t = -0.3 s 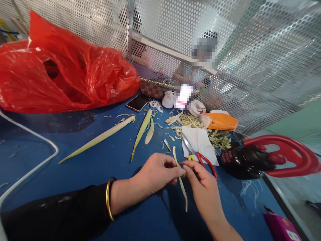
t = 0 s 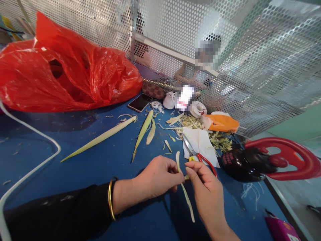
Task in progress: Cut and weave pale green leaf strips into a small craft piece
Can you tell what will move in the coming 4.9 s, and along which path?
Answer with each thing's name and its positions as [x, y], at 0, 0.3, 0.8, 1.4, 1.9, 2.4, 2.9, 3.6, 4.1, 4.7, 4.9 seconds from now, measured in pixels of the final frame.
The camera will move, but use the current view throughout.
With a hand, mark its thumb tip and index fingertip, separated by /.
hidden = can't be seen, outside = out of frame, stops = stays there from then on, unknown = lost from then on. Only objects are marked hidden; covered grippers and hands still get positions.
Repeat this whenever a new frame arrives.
small woven pale green leaf piece: [182, 177] [180, 163] [179, 162] [183, 160] [196, 144] [194, 165] [191, 152] [193, 151] [193, 152] stops
left hand: [184, 180]/[181, 183] [181, 158]/[184, 163] [183, 167]/[182, 163] [178, 150]/[180, 157] [206, 145]/[199, 144] [196, 168]/[194, 174] [192, 153]/[198, 157] [197, 152]/[195, 155] stops
right hand: [188, 166]/[185, 165] [204, 173]/[202, 165] [180, 178]/[171, 178] [187, 180]/[181, 179] [225, 157]/[218, 153] [199, 151]/[200, 160] [198, 157]/[194, 158] [198, 159]/[189, 156] [192, 160]/[181, 157] [198, 155]/[194, 159] [198, 155]/[195, 159]

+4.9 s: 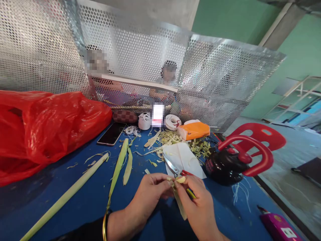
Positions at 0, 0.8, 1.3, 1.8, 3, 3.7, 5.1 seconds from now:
small woven pale green leaf piece: [176, 183] [173, 183] [172, 183] [169, 180] [172, 183] [173, 182] [173, 178]
left hand: [176, 181]/[177, 184] [176, 186]/[177, 182] [174, 188]/[178, 183] [171, 178]/[171, 180] [175, 186]/[178, 191] [175, 184]/[179, 189] [173, 178]/[173, 178]
right hand: [179, 183]/[177, 188] [176, 183]/[177, 189] [176, 183]/[177, 192] [178, 187]/[169, 182] [177, 182]/[177, 190] [177, 183]/[177, 190] [175, 189]/[169, 193]

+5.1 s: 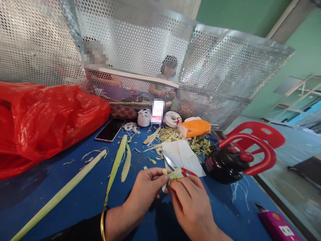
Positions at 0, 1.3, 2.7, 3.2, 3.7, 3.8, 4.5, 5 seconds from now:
small woven pale green leaf piece: [172, 175] [173, 182] [172, 179] [172, 181] [171, 182] [171, 182] [171, 181] [171, 184]
left hand: [172, 176]/[173, 176] [173, 185]/[177, 187] [173, 181]/[177, 183] [172, 186]/[178, 190] [168, 187]/[174, 195] [168, 187]/[175, 195] [171, 186]/[177, 189] [165, 193]/[174, 200]
right hand: [174, 187]/[168, 191] [178, 175]/[179, 184] [176, 179]/[176, 187] [175, 180]/[176, 189] [175, 181]/[176, 188] [174, 181]/[176, 187] [177, 181]/[175, 184] [176, 182]/[172, 183]

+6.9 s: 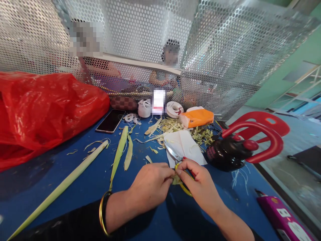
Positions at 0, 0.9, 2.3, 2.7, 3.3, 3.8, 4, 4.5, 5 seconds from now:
small woven pale green leaf piece: [176, 179] [177, 179] [174, 166] [173, 167] [172, 166] [171, 164] [171, 160] [176, 167] [174, 165]
left hand: [167, 179]/[169, 189] [167, 180]/[170, 190] [175, 166]/[175, 173] [176, 171]/[175, 170] [175, 170]/[172, 166] [170, 159]/[173, 164] [171, 161]/[172, 159] [175, 169]/[178, 167] [174, 162]/[183, 171]
right hand: [178, 170]/[180, 178] [179, 169]/[181, 178] [174, 179]/[178, 181] [173, 180]/[173, 190] [170, 186]/[169, 195] [174, 180]/[173, 189] [177, 177]/[175, 185] [177, 179]/[169, 175] [176, 176]/[169, 173]

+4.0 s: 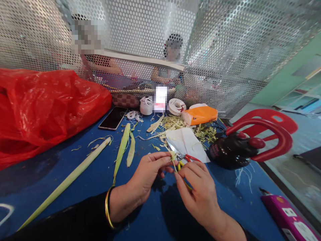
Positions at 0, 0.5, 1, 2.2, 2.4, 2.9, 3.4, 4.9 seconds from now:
small woven pale green leaf piece: [173, 157] [178, 164] [176, 162] [173, 163] [172, 163] [172, 161] [173, 162] [178, 165]
left hand: [174, 158]/[174, 156] [177, 166]/[180, 164] [176, 158]/[185, 168] [177, 166]/[176, 168] [177, 165]/[176, 169] [175, 155]/[178, 161] [179, 166]/[178, 160] [182, 168]/[180, 166]
right hand: [179, 174]/[178, 181] [179, 176]/[171, 172] [179, 173]/[171, 170] [180, 190]/[168, 181] [179, 193]/[166, 186] [176, 186]/[166, 186] [176, 192]/[165, 194] [180, 162]/[179, 165]

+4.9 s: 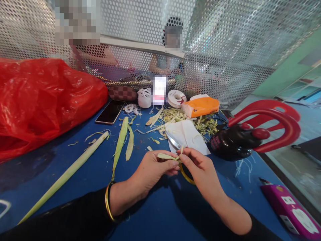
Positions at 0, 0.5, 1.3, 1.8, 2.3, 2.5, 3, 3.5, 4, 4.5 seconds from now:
small woven pale green leaf piece: [178, 158] [179, 162] [174, 159] [175, 160] [176, 159] [177, 160] [179, 164] [181, 166] [179, 158] [176, 162]
left hand: [181, 161]/[180, 159] [185, 167]/[183, 168] [178, 156]/[181, 161] [178, 157]/[181, 163] [180, 163]/[181, 163] [180, 163]/[181, 163] [181, 170]/[182, 171] [185, 172]/[179, 162] [180, 154]/[178, 160] [184, 163]/[184, 168]
right hand: [180, 155]/[178, 158] [180, 157]/[182, 165] [181, 161]/[178, 162] [181, 161]/[178, 163] [184, 158]/[181, 161] [183, 157]/[181, 160] [181, 157]/[180, 159] [177, 160]/[180, 168] [183, 154]/[186, 160] [180, 158]/[183, 165]

